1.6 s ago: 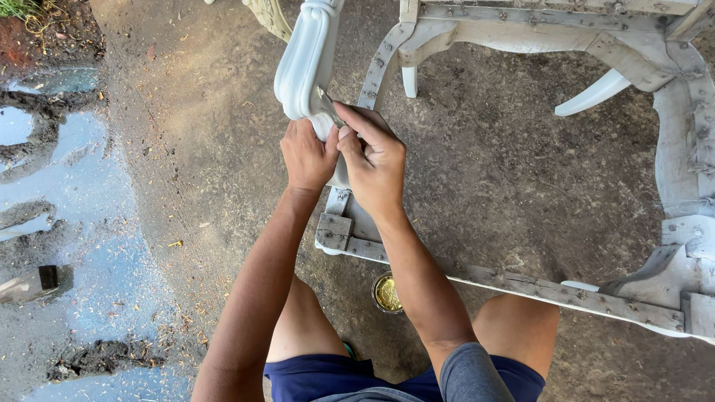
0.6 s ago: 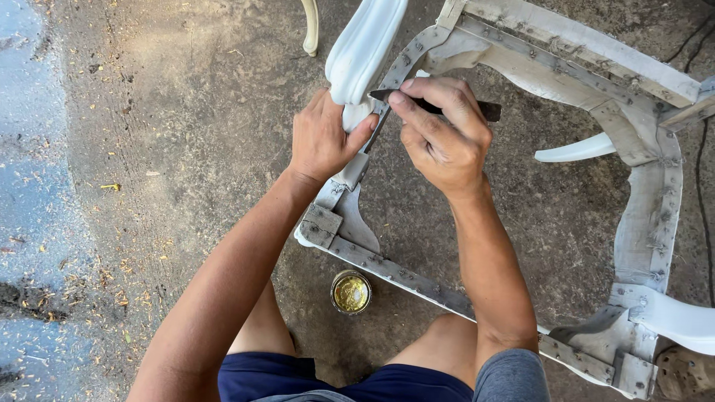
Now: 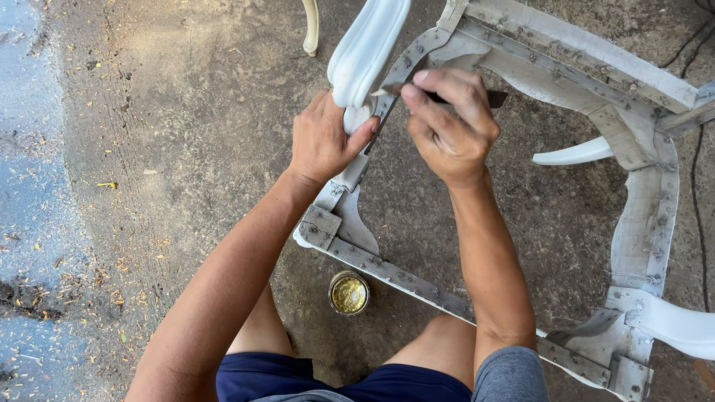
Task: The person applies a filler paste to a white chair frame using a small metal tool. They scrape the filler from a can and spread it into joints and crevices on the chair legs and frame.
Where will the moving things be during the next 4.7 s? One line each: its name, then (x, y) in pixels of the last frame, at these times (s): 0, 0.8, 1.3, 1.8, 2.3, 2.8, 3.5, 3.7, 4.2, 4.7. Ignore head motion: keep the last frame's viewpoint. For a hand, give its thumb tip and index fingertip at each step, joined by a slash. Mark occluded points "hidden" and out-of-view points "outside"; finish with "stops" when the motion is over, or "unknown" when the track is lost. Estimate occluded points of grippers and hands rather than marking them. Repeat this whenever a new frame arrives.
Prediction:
small metal putty knife: (438, 96) (416, 80) (424, 97) (430, 100) (435, 100) (432, 98) (428, 88) (428, 88) (421, 90) (405, 95)
right hand: (413, 95)/(400, 88) (387, 92)/(380, 93) (397, 106)/(380, 100) (402, 109)/(379, 100) (403, 109)/(381, 100) (392, 109)/(379, 99) (395, 106)/(378, 100) (397, 106)/(379, 102) (397, 104)/(383, 99) (397, 97)/(388, 90)

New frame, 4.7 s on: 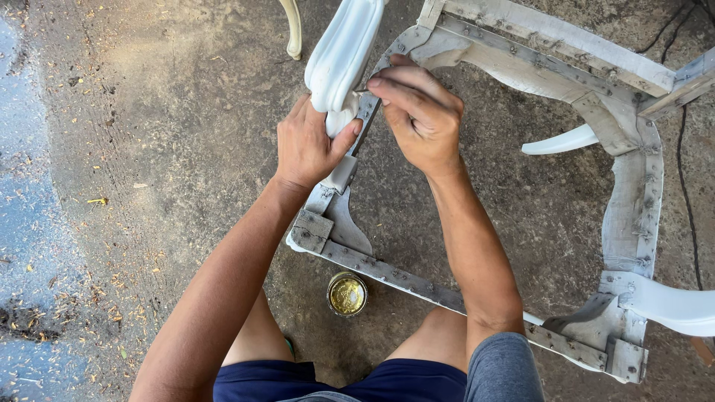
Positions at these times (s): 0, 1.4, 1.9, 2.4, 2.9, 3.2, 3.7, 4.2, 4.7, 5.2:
small metal putty knife: (385, 90) (378, 91) (374, 96) (373, 93) (373, 88) (378, 98) (433, 160) (389, 96) (390, 92) (403, 98)
left hand: (361, 121)/(335, 95) (361, 120)/(337, 96) (363, 118)/(336, 92) (363, 120)/(335, 94) (361, 118)/(333, 92) (358, 116)/(331, 90) (352, 110)/(326, 96) (346, 114)/(331, 108) stops
right hand: (377, 93)/(369, 86) (379, 97)/(372, 84) (376, 98)/(364, 92) (381, 97)/(367, 88) (380, 90)/(365, 88) (389, 100)/(374, 98) (420, 151)/(419, 136) (381, 102)/(371, 94) (373, 97)/(360, 95) (385, 101)/(363, 97)

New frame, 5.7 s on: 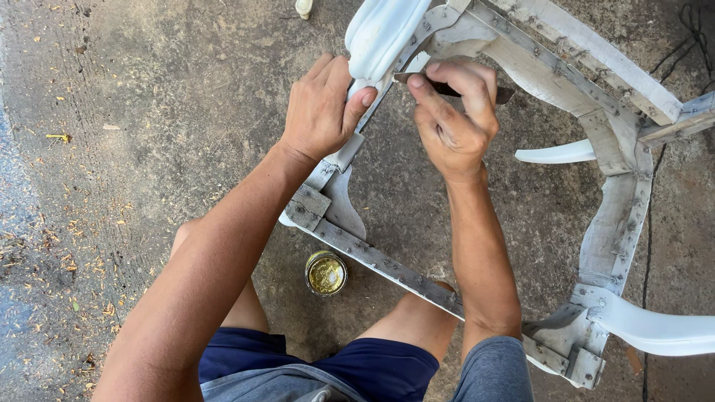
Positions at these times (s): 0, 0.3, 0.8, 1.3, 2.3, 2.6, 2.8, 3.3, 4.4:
small metal putty knife: (450, 87) (453, 77) (459, 79) (451, 75) (401, 300) (394, 346) (422, 361) (429, 346) (378, 318)
left hand: (375, 91)/(354, 82) (375, 92)/(354, 86) (378, 92)/(355, 86) (377, 93)/(355, 86) (363, 86)/(344, 77) (361, 87)/(350, 69) (315, 80)/(352, 62) (177, 142)/(254, 118) (285, 179)/(298, 159)
right hand: (420, 88)/(405, 79) (420, 82)/(408, 74) (425, 88)/(408, 78) (423, 90)/(408, 78) (396, 302)/(395, 278) (399, 328)/(398, 312) (431, 347)/(434, 329) (435, 329)/(437, 317) (386, 308)/(393, 293)

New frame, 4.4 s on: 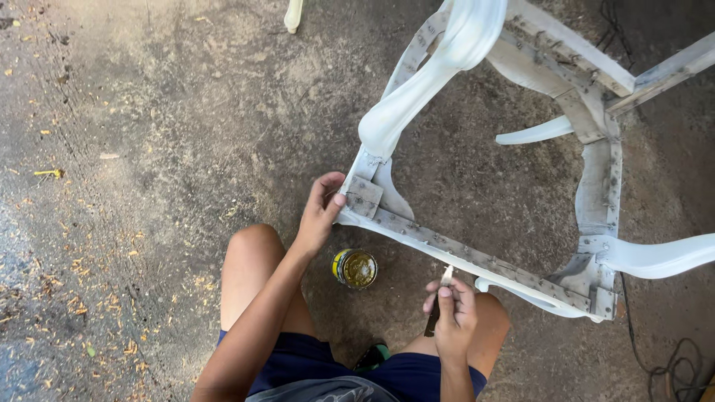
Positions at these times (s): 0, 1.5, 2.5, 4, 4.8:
small metal putty knife: (438, 301) (444, 121) (414, 60) (417, 75) (421, 68)
left hand: (340, 194)/(340, 176) (318, 156)/(349, 169) (317, 151)/(341, 170) stops
right hand: (443, 291)/(445, 278) (438, 125)/(449, 103) (399, 68)/(421, 35) (405, 72)/(434, 58) (408, 80)/(426, 60)

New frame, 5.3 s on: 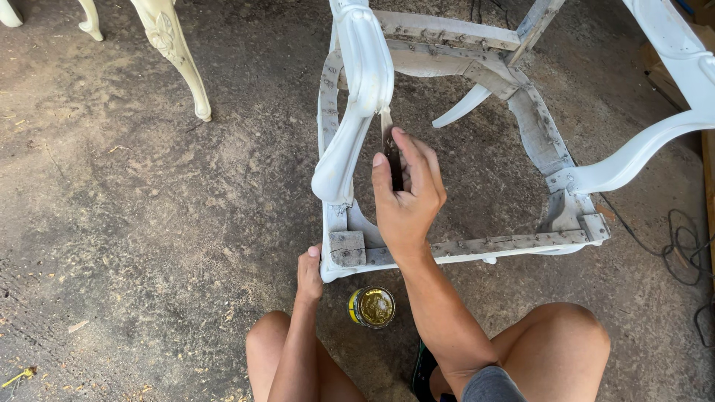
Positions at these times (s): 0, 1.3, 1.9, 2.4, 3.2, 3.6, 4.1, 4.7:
small metal putty knife: (391, 151) (392, 149) (392, 137) (395, 132) (396, 135) (381, 130) (383, 137) (418, 138)
right hand: (380, 158)/(395, 131) (383, 161)/(389, 134) (396, 161)/(393, 129) (399, 156)/(397, 125) (402, 146)/(399, 121) (385, 140)/(384, 117) (388, 144)/(385, 125) (411, 149)/(400, 129)

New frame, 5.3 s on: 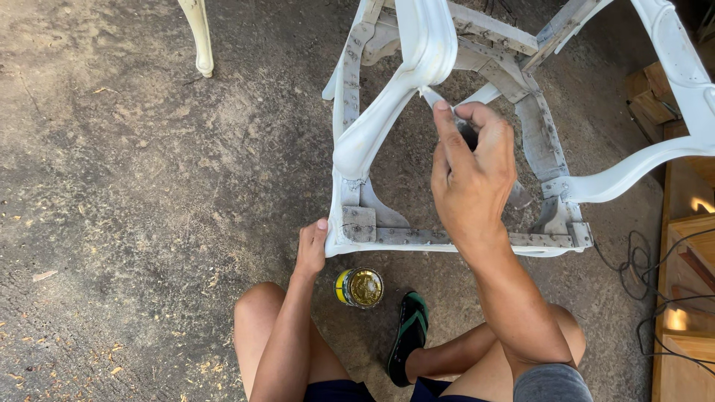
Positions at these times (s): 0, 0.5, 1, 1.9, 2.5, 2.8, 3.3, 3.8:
small metal putty knife: (460, 127) (458, 125) (458, 120) (456, 124) (457, 121) (534, 227) (536, 314) (495, 280)
left hand: (322, 220)/(335, 230) (322, 219)/(335, 230) (323, 220)/(336, 227) (325, 221)/(336, 232) (328, 223)/(337, 235) (319, 228)/(338, 234) (314, 245)/(333, 247) (312, 271)/(311, 265)
right hand: (446, 140)/(439, 103) (445, 136)/(435, 102) (443, 134)/(435, 97) (452, 127)/(452, 94) (462, 137)/(461, 111) (524, 235)/(531, 218) (533, 316)/(529, 315) (497, 275)/(494, 268)

